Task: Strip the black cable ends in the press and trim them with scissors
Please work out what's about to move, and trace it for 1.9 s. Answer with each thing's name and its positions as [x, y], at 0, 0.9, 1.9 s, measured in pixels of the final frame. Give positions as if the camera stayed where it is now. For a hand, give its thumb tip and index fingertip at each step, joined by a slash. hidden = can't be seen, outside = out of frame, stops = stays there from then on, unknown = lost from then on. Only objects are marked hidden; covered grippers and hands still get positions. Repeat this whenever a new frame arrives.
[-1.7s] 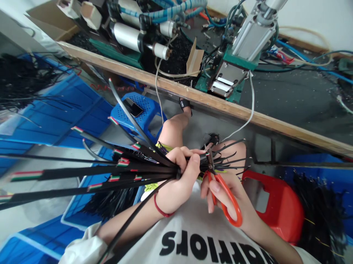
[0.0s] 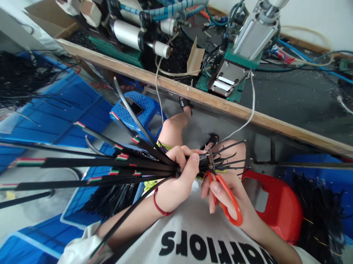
bundle of black cables: [157, 166] [156, 166] [153, 125]
red-handled scissors: [221, 189] [218, 188] [314, 76]
left hand: [201, 152]/[181, 174] [197, 151]/[181, 174] [183, 117]/[188, 128]
right hand: [207, 179]/[202, 202] [204, 178]/[202, 202] [256, 103]/[238, 106]

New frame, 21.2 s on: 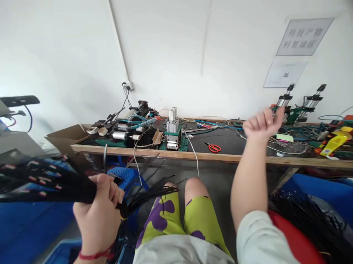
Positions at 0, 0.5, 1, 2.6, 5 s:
bundle of black cables: [82, 189] [102, 188] [103, 204] [144, 169] [160, 154]
left hand: [122, 164]/[111, 184] [125, 166]/[121, 180] [127, 176]/[124, 188] [154, 164]/[153, 167] unknown
right hand: [262, 106]/[256, 125] [144, 181]/[140, 180] [134, 215]/[124, 194] [154, 152]/[153, 159] [168, 145]/[167, 152]

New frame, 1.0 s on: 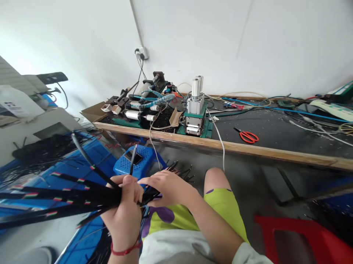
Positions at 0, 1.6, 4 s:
bundle of black cables: [109, 198] [158, 157] [177, 138]
left hand: [133, 171]/[130, 185] [169, 150]/[168, 153] unknown
right hand: [147, 204]/[136, 182] [169, 137]/[168, 146] [186, 127]/[186, 136]

